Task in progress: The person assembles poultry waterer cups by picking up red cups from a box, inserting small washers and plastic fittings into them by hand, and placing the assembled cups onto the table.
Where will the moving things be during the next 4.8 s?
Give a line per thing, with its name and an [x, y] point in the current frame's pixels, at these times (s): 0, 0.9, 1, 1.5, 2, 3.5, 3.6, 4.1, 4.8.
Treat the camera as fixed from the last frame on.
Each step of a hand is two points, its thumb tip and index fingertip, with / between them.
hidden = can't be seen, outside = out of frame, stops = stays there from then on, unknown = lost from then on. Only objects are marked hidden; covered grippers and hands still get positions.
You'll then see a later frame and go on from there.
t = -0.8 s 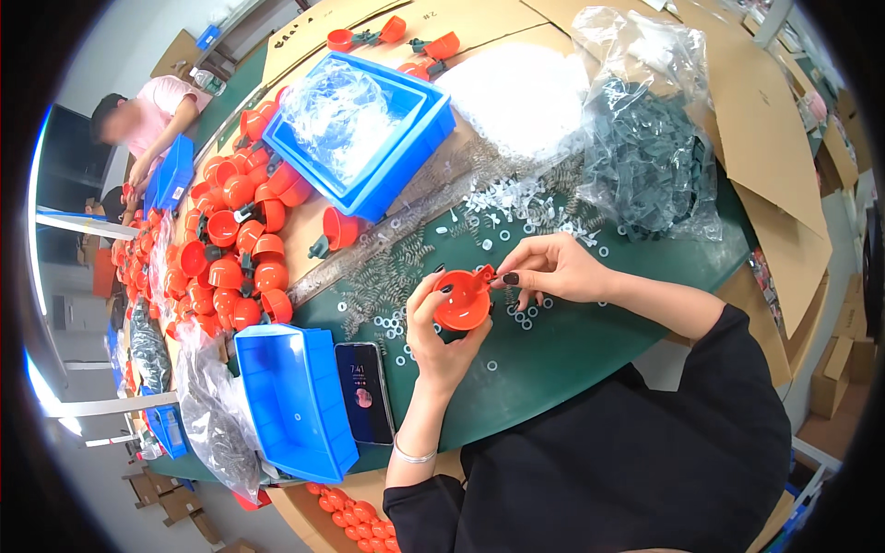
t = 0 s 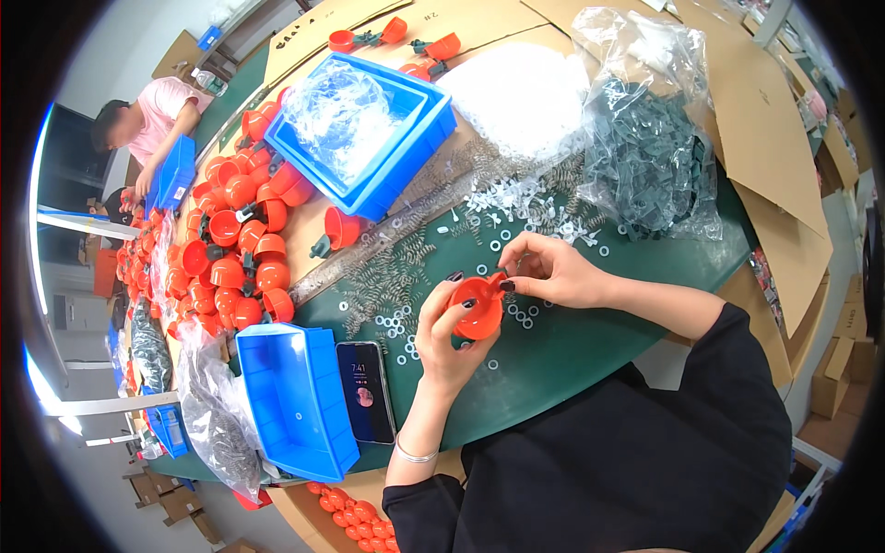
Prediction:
red waterer cup: [476, 308] [464, 298] [462, 296] [466, 296] [461, 296] [465, 308] [471, 307] [486, 312] [491, 313]
small white plastic pin: hidden hidden hidden [498, 243] [494, 265] hidden hidden hidden hidden
dark green plastic fitting: hidden hidden hidden hidden hidden [639, 239] [638, 258] [538, 267] [524, 290]
left hand: [493, 319]/[464, 305] [480, 309]/[457, 290] [480, 308]/[456, 288] [482, 308]/[459, 285] [480, 309]/[451, 286] [485, 320]/[452, 297] [489, 320]/[458, 295] [504, 322]/[471, 291] [511, 331]/[496, 303]
right hand: [513, 285]/[502, 278] [494, 230]/[499, 215] [500, 230]/[506, 217] [499, 233]/[506, 225] [503, 260]/[494, 256] [639, 253]/[642, 231] [638, 277]/[625, 242] [538, 287]/[556, 265] [536, 299]/[513, 279]

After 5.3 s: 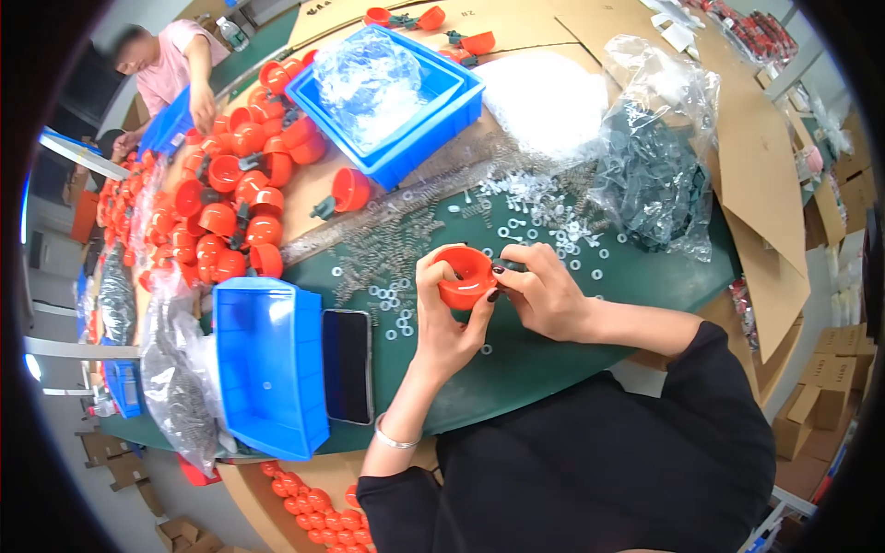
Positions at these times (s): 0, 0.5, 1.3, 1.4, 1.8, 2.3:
red waterer cup: [463, 276] [240, 179] hidden hidden hidden hidden
red waterer cup: hidden hidden [307, 496] [319, 501] [275, 528] [392, 295]
left hand: [491, 293]/[458, 271] [221, 190]/[240, 169] [308, 491]/[294, 498] [324, 488]/[303, 495] [292, 497]/[278, 509] [387, 320]/[341, 273]
right hand: [507, 288]/[500, 272] [473, 318]/[446, 297] [492, 303]/[460, 290] [489, 308]/[457, 295] [503, 295]/[489, 284] [529, 248]/[527, 246]

